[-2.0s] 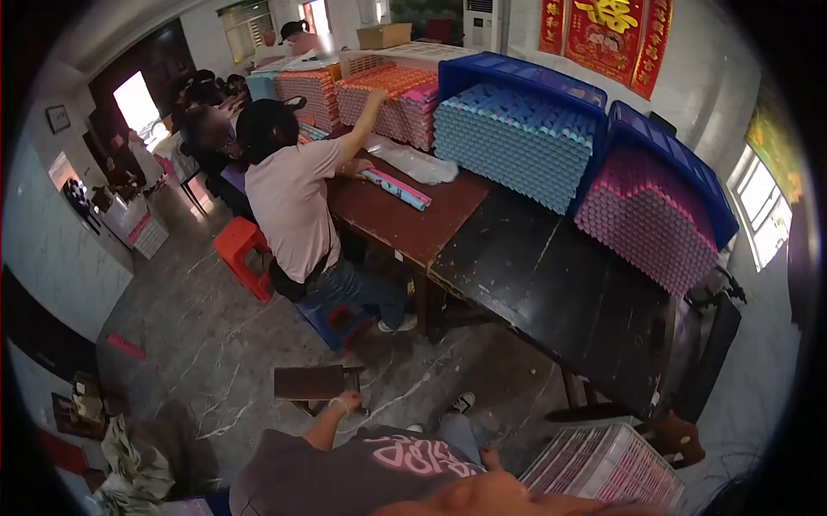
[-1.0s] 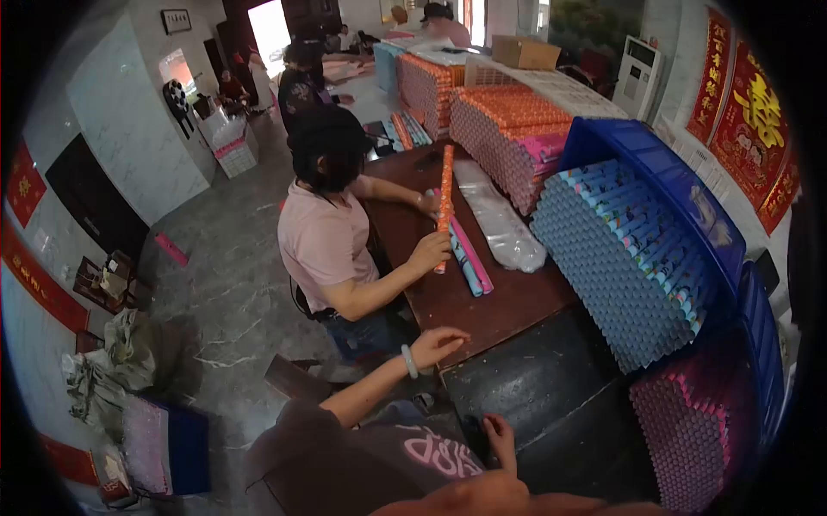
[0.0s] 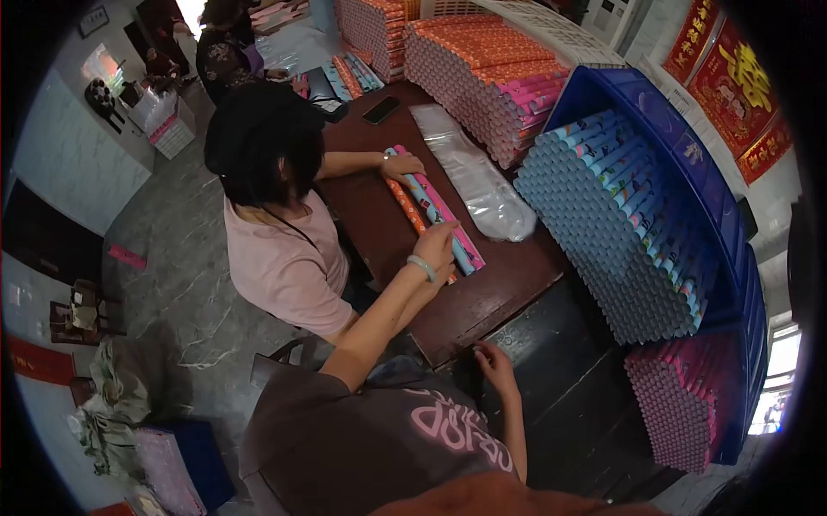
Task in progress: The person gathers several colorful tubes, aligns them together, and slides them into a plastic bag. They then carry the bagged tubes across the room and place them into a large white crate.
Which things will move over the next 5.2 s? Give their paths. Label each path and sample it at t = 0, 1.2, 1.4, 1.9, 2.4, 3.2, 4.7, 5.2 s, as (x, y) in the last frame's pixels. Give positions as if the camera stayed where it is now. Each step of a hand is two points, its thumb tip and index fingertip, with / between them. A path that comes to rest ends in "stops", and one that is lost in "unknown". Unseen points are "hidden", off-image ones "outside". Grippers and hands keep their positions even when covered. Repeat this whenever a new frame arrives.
bundle of orange, blue and pink tubes: (424, 210) (444, 228) (446, 232) (465, 279) (476, 335) (456, 339) stops
left hand: (450, 242)/(455, 224) (433, 214)/(447, 206) (437, 220)/(449, 215) (443, 274)/(470, 265) (452, 305)/(466, 299) (438, 316)/(450, 311) stops
right hand: (478, 353)/(479, 344) (470, 283)/(496, 246) (473, 289)/(496, 259) (500, 350)/(514, 331) (507, 409)/(525, 391) (490, 416)/(507, 399) stops

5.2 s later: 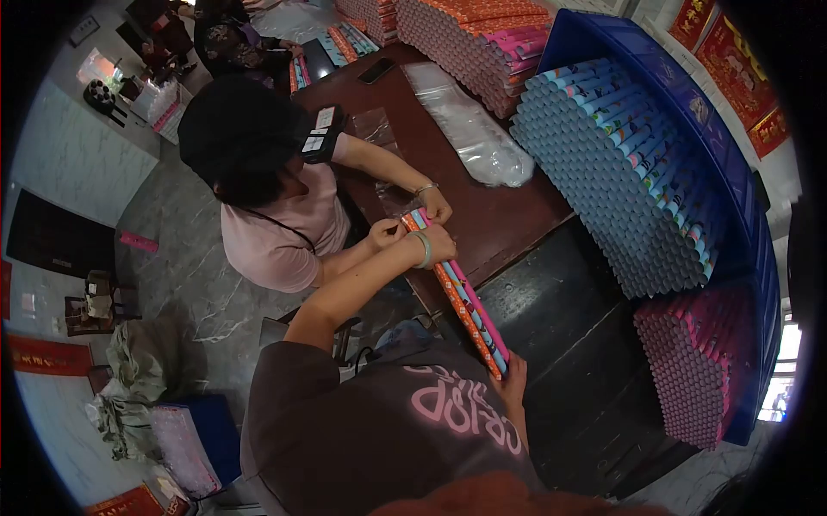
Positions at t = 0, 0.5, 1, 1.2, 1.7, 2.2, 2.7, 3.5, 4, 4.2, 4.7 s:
bundle of orange, blue and pink tubes: (457, 292) (471, 297) (529, 381) (536, 391) (515, 349) (497, 329) (502, 332) (503, 348) (503, 356) (509, 363) (502, 361)
clear plastic bag: (384, 161) (384, 161) (536, 268) (602, 325) (602, 352) (577, 328) (589, 323) (610, 363) (599, 389) (596, 392) (593, 370)
left hand: (432, 259)/(443, 256) (446, 265)/(460, 263) (510, 353)/(529, 351) (511, 369)/(548, 361) (503, 399)/(533, 394) (500, 403)/(527, 394) (471, 319)/(509, 291) (489, 335)/(519, 310) (487, 341)/(520, 319) (489, 351)/(526, 327) (499, 384)/(533, 358)
right hand: (490, 371)/(509, 350) (500, 379)/(520, 360) (536, 452)/(556, 439) (539, 455)/(557, 443) (527, 431)/(547, 416) (517, 415)/(536, 398) (519, 411)/(538, 395) (553, 449)/(550, 446) (541, 458)/(539, 455) (537, 461)/(535, 455) (533, 436)/(528, 435)

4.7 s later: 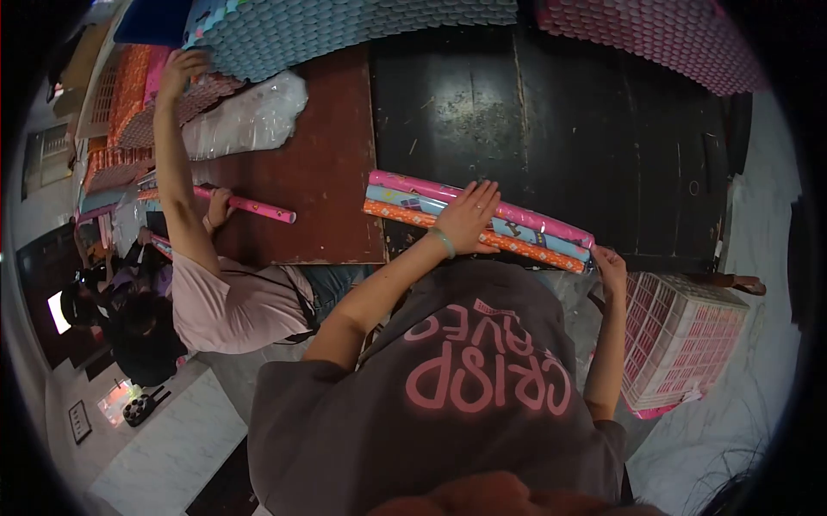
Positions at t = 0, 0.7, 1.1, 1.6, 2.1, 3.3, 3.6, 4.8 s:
bundle of orange, blue and pink tubes: (479, 222) (480, 221) (479, 218) (479, 218) (483, 216) (481, 234) (487, 248) (583, 447)
clear plastic bag: (483, 223) (483, 223) (482, 219) (482, 219) (485, 217) (485, 236) (489, 250) (583, 447)
right hand: (593, 244)/(589, 245) (593, 238)/(594, 246) (583, 256)/(585, 262) (583, 260)/(585, 258) (576, 265)/(591, 247) (568, 306)/(565, 297) (557, 329)/(556, 326) (511, 465)/(515, 458)

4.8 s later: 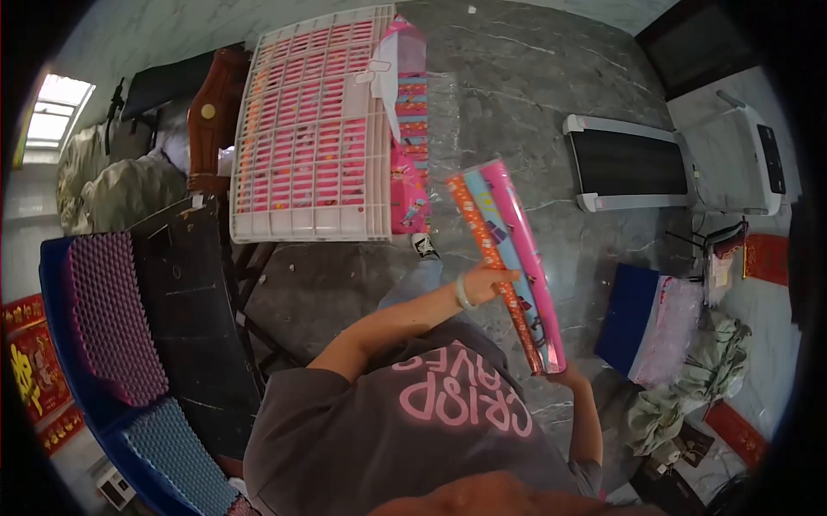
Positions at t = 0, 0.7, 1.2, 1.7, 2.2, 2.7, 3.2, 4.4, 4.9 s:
bundle of orange, blue and pink tubes: (512, 267) (444, 199) (388, 218) (388, 220) hidden hidden hidden hidden hidden
clear plastic bag: (512, 267) (444, 199) (390, 219) (390, 220) hidden hidden hidden hidden hidden
bundle of orange, blue and pink tubes: (283, 508) (283, 508) (283, 508) (283, 508) (283, 508) (283, 508) (283, 508) (278, 483) (279, 464)
left hand: (517, 274)/(531, 252) (417, 197)/(422, 193) (436, 232)/(426, 239) (417, 208)/(404, 215) (484, 204)/(466, 202) (361, 433)/(356, 433) (324, 465)/(320, 464) (265, 512)/(260, 513) (283, 494)/(274, 492)
right hand: (539, 378)/(540, 361) (520, 209)/(524, 211) (449, 231)/(447, 235) (450, 237)/(449, 234) (551, 269)/(552, 265) (429, 268)/(431, 263) (312, 385)/(313, 383) (274, 481)/(259, 484) (272, 470)/(256, 475)

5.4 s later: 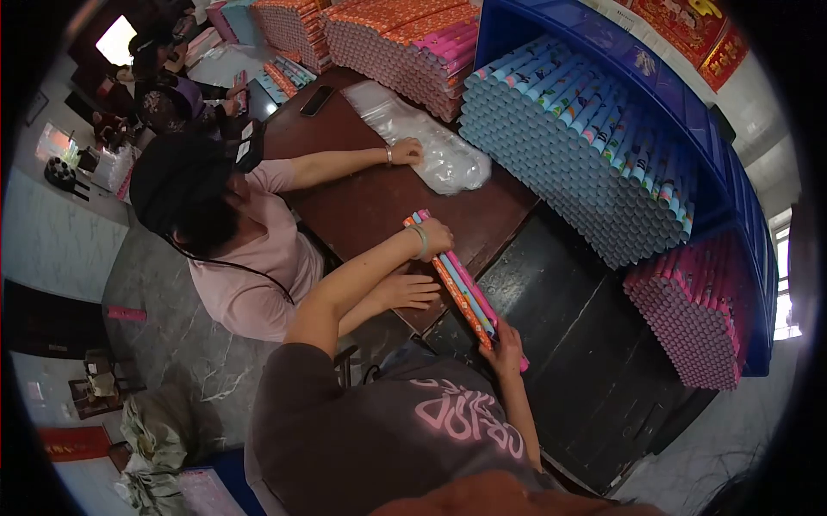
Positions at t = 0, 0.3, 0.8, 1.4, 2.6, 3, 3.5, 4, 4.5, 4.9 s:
bundle of orange, blue and pink tubes: (457, 283) (471, 294) (458, 297) (453, 294) (443, 294) (447, 295) (449, 294) (440, 279) (439, 278) (446, 289)
left hand: (430, 253)/(441, 249) (443, 266)/(454, 261) (425, 273)/(437, 265) (421, 271)/(433, 264) (413, 271)/(422, 264) (417, 272)/(427, 264) (420, 270)/(428, 265) (412, 260)/(422, 254) (417, 259)/(424, 257) (428, 272)/(438, 269)
right hand: (481, 350)/(499, 318) (493, 360)/(513, 330) (489, 357)/(504, 327) (486, 353)/(501, 323) (480, 351)/(493, 321) (483, 353)/(496, 322) (483, 354)/(496, 322) (477, 342)/(492, 312) (478, 345)/(491, 313) (482, 358)/(495, 325)

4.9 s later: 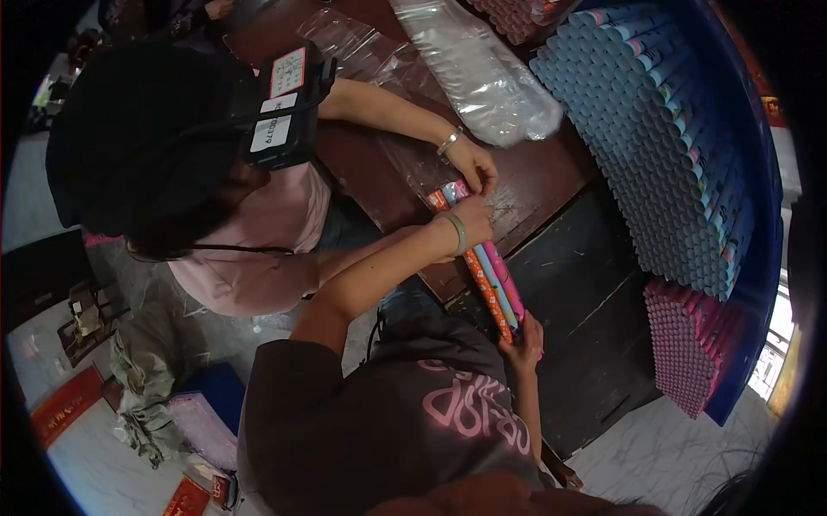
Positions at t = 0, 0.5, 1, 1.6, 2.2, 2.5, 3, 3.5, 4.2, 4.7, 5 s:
bundle of orange, blue and pink tubes: (487, 266) (512, 302) (532, 340) (519, 315) (513, 302) (515, 304) (512, 305) (508, 306) (519, 313) (524, 318) (526, 324)
clear plastic bag: (390, 110) (433, 175) (516, 241) (519, 276) (527, 309) (535, 322) (535, 329) (543, 331) (551, 335) (555, 348) (560, 359)
left hand: (469, 238)/(481, 237) (488, 281)/(508, 276) (508, 340)/(545, 329) (520, 337)/(534, 334) (510, 337)/(530, 332) (502, 337)/(550, 324) (494, 322)/(529, 308) (498, 321)/(536, 307) (502, 321)/(540, 300) (502, 320)/(541, 301) (506, 328)/(544, 309)
right hand: (503, 339)/(527, 311) (524, 367)/(545, 343) (539, 395)/(560, 375) (528, 376)/(551, 356) (520, 368)/(542, 347) (526, 370)/(548, 349) (531, 368)/(554, 349) (555, 371)/(565, 361) (553, 375)/(553, 379) (565, 389)/(560, 384) (570, 397)/(571, 391)

